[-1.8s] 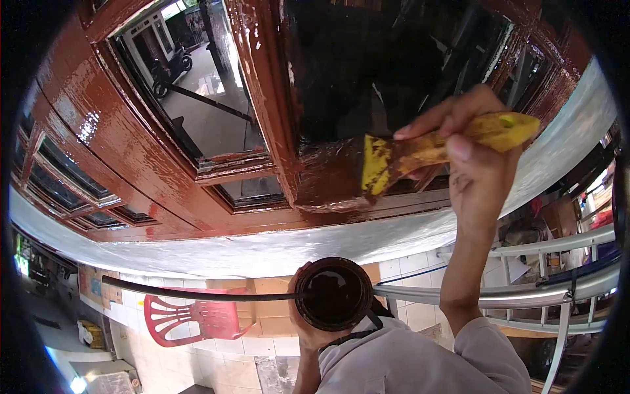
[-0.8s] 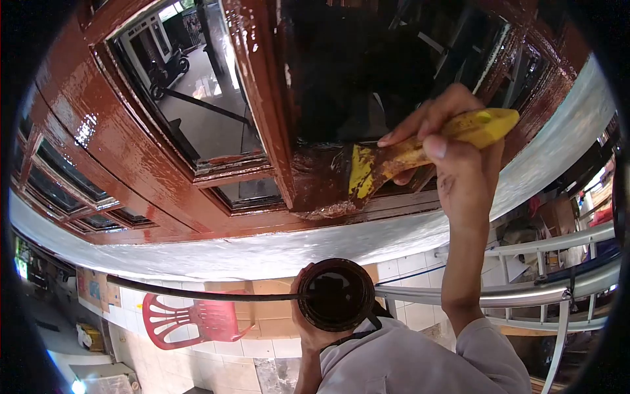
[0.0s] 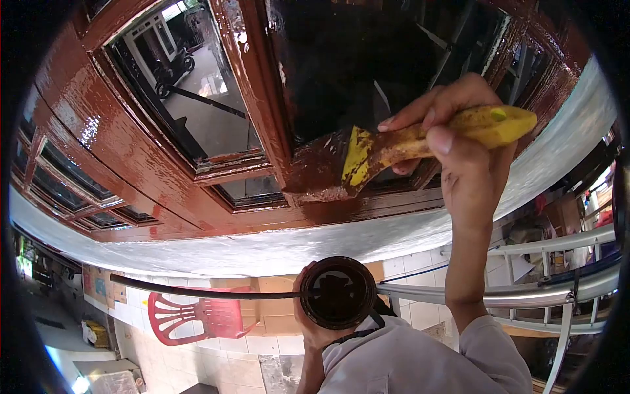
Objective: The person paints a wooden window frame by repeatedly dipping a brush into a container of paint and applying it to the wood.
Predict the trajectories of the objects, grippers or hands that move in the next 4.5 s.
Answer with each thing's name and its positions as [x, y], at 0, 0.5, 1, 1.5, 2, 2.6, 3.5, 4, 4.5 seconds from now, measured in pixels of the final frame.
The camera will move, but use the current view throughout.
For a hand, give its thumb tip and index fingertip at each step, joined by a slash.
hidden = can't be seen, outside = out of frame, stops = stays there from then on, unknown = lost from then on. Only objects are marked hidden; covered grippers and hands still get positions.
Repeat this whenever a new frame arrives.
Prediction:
yellow-handled paintbrush: [396, 148] [404, 191] [399, 202] [398, 197] [376, 208] [370, 226] [368, 232] [347, 267] [347, 247]
round can of brown paint: [337, 293] [334, 296] [319, 303] [326, 304] [323, 304] [321, 302] [318, 304] stops
long black stirring stick: [212, 295] [208, 300] [205, 309] stops
left hand: [362, 321]/[307, 272] [358, 324]/[301, 275] [347, 327]/[288, 286] [354, 330]/[293, 290] [351, 329]/[292, 287] [351, 330]/[288, 284] [348, 329]/[290, 286] stops
right hand: [440, 127]/[434, 112] [443, 199]/[445, 169] [433, 207]/[443, 185] [429, 195]/[435, 172] [399, 207]/[406, 190] [404, 244]/[409, 219] [402, 261]/[410, 233] [381, 309]/[383, 274] [358, 273]/[370, 255]

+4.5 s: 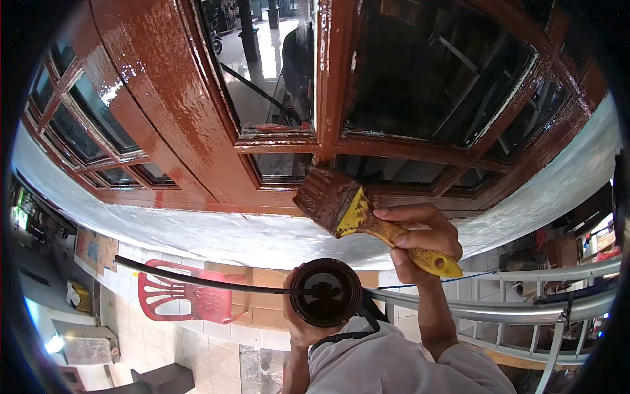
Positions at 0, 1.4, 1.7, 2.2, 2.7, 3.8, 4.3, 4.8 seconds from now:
yellow-handled paintbrush: [379, 227] [465, 214] [490, 190] [433, 241] [453, 242] [461, 249] [414, 267] [412, 268]
round can of brown paint: [325, 293] [329, 287] [339, 283] [345, 277] [348, 276] [348, 267] [352, 271] [357, 269]
long black stirring stick: [212, 284] [210, 275] [214, 269] [213, 257] [204, 254] [199, 255] [193, 271] [203, 266]
left hand: [349, 320]/[297, 271] [353, 317]/[300, 265] [363, 311]/[306, 261] [372, 310]/[314, 252] [373, 309]/[314, 252] [374, 300]/[315, 244] [378, 305]/[315, 248] [383, 305]/[321, 245]
right hand: [387, 252]/[399, 237] [506, 253]/[508, 225] [543, 208]/[532, 186] [470, 213]/[464, 207] [496, 209]/[485, 203] [495, 209]/[490, 205] [408, 256]/[420, 256] [402, 263]/[414, 262]

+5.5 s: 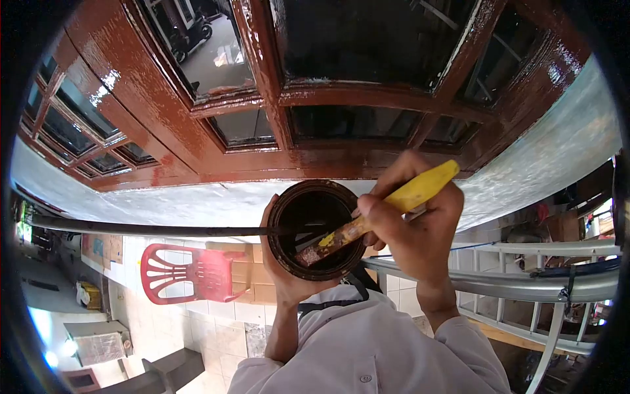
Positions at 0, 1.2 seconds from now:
yellow-handled paintbrush: [374, 217] [424, 190]
round can of brown paint: [317, 230] [348, 221]
long black stirring stick: [162, 230] [192, 205]
left hand: [346, 271]/[278, 205] [371, 265]/[306, 193]
right hand: [361, 201]/[380, 204] [462, 158]/[452, 159]

